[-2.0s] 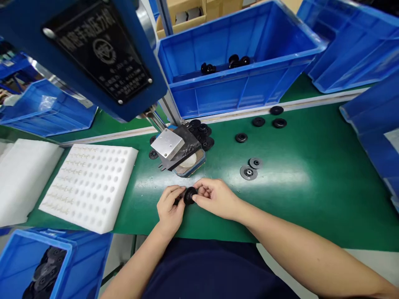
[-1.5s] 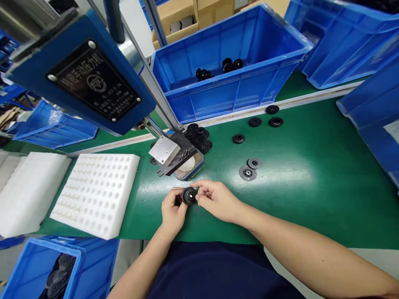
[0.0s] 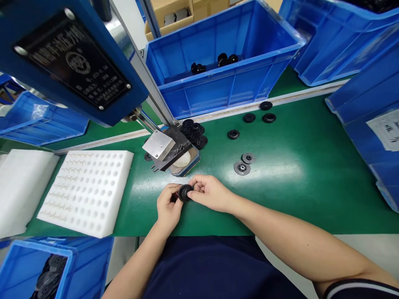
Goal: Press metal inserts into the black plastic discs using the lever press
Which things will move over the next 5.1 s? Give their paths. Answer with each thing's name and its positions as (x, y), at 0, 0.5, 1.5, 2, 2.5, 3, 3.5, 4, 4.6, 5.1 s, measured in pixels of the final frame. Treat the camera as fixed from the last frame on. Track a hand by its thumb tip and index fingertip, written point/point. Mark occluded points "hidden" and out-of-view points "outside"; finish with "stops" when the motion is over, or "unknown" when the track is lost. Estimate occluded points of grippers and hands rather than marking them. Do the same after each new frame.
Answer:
black disc assembly on metal shaft: (185, 193) (183, 192) (185, 191) (185, 191) (186, 192) (147, 194) (142, 195) (197, 188) (233, 38) hidden
left hand: (185, 192)/(184, 190) (182, 192)/(183, 192) (183, 191)/(182, 193) (184, 191)/(184, 191) (184, 190)/(185, 189) (152, 200)/(141, 194) (142, 196)/(140, 192) (189, 192)/(189, 184) (198, 193)/(200, 189) (169, 191)/(167, 185)
right hand: (189, 194)/(190, 192) (186, 189)/(189, 191) (196, 192)/(187, 189) (193, 190)/(188, 188) (193, 192)/(188, 189) (198, 186)/(191, 184) (194, 185)/(191, 184) (197, 197)/(197, 188) (220, 48)/(228, 46) (211, 147)/(204, 145)

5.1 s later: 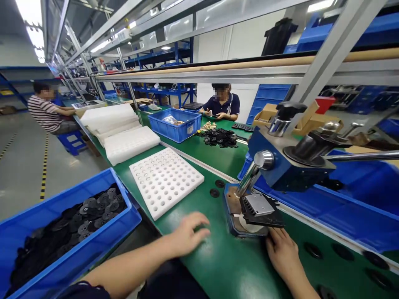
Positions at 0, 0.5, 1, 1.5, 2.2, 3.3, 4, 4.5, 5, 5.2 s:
cylindrical metal insert: hidden hidden hidden (174, 190) (229, 247) (231, 239) (233, 243) (225, 256) hidden hidden
large black plastic disc: hidden hidden (277, 240) (248, 249) (242, 248) (233, 240) (235, 244) (235, 258) stops
small black plastic disc: (313, 250) (313, 250) (313, 250) (313, 250) (313, 250) (300, 252) (277, 254) (252, 260) (243, 262) (245, 261)
left hand: (208, 234)/(208, 227) (145, 177)/(146, 177) (147, 178)/(148, 179) (174, 183)/(171, 187) (231, 255)/(232, 246) (236, 252)/(231, 241) (241, 261)/(236, 252) (235, 260)/(242, 266) (229, 257)/(242, 263) (230, 258)/(243, 266)
right hand: (267, 235)/(258, 225) (268, 231)/(262, 223) (275, 248)/(277, 232) (247, 249)/(242, 247) (246, 254)/(237, 238) (297, 256)/(290, 241) (264, 256)/(270, 246) (239, 268)/(237, 248) (229, 267)/(233, 254) (231, 264)/(233, 248)

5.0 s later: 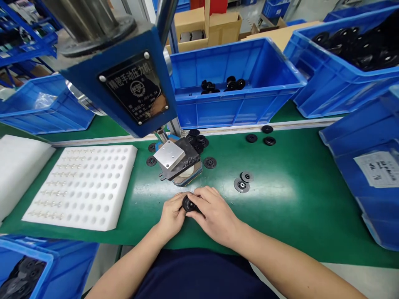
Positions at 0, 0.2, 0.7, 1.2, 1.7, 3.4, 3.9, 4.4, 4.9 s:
press lever with red knob: (166, 18) (166, 18) (166, 18) (166, 18) (166, 18) hidden (342, 63) (310, 95) (273, 121)
cylindrical metal insert: hidden hidden hidden (180, 203) (147, 148) (170, 137) stops
large black plastic disc: (189, 203) (189, 202) (187, 200) (187, 199) (162, 152) (171, 147) (174, 147) (172, 145) (170, 146)
small black plastic disc: (191, 204) (191, 203) (190, 200) (193, 197) (164, 159) hidden hidden hidden hidden
left hand: (189, 202)/(198, 198) (189, 202)/(198, 200) (187, 202)/(193, 199) (185, 205)/(181, 197) (160, 152)/(154, 146) (178, 142)/(178, 140) (180, 142)/(181, 143) (180, 142)/(181, 139) (179, 142)/(177, 140)
right hand: (188, 211)/(187, 201) (188, 209)/(184, 197) (185, 206)/(184, 193) (203, 175)/(199, 186) (203, 169)/(203, 182) unknown

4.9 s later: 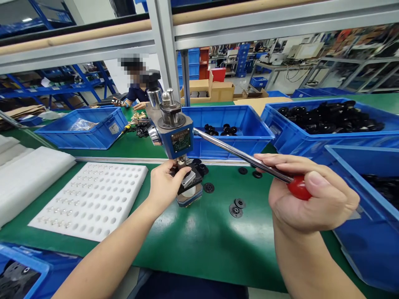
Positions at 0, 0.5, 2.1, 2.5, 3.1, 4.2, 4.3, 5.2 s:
press lever with red knob: (249, 159) (233, 162) (234, 163) (240, 68) stops
cylindrical metal insert: (181, 162) (183, 161) (186, 161) (188, 215) (186, 226) (180, 228) (179, 227) (185, 229)
large black plastic disc: (180, 169) (182, 168) (185, 168) (193, 212) (186, 226) (185, 227) (183, 227) (187, 228)
left hand: (188, 166)/(186, 164) (188, 166)/(187, 167) (193, 165)/(188, 168) (197, 212)/(194, 202) (191, 226)/(191, 230) (186, 224)/(186, 222) (185, 224)/(186, 222) (190, 227)/(190, 225)
right hand: (300, 178)/(282, 171) (274, 188)/(258, 178) (265, 175)/(257, 169) unknown

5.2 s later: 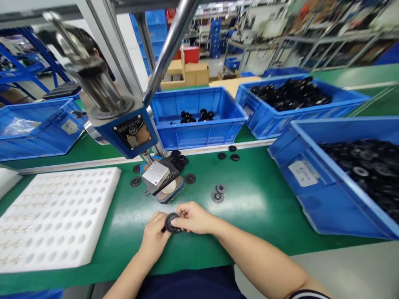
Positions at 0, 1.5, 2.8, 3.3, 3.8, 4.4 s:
large black plastic disc: (190, 179) (190, 179) (198, 179) (184, 200) (172, 210) (173, 213)
left hand: (175, 220)/(176, 218) (163, 216)/(166, 215) unknown
right hand: (172, 220)/(179, 220) (196, 177)/(191, 165) (194, 178)/(191, 174) (178, 199)/(172, 197) (171, 209)/(166, 203) (173, 210)/(165, 201)

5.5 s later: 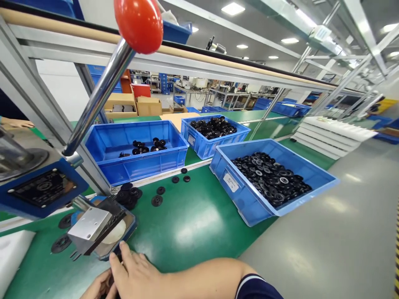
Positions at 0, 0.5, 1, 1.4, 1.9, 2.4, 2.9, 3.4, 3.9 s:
large black plastic disc: hidden (114, 266) (118, 259) (123, 255) (113, 268) (120, 262) (120, 273) (119, 280) (118, 269)
cylindrical metal insert: hidden (115, 265) (118, 258) (123, 255) (114, 268) (121, 263) (114, 281) (112, 290) (112, 279)
small black plastic disc: (186, 179) (186, 179) (185, 186) (164, 207) (145, 239) (137, 239) (121, 271) (121, 279) (120, 267)
right hand: outside/(110, 250) (152, 204)/(155, 186) (181, 184)/(186, 182) (160, 210)/(165, 202) (144, 252)/(147, 235) (134, 253)/(135, 238) (121, 281)/(115, 267) (120, 288)/(114, 275) (114, 281)/(114, 264)

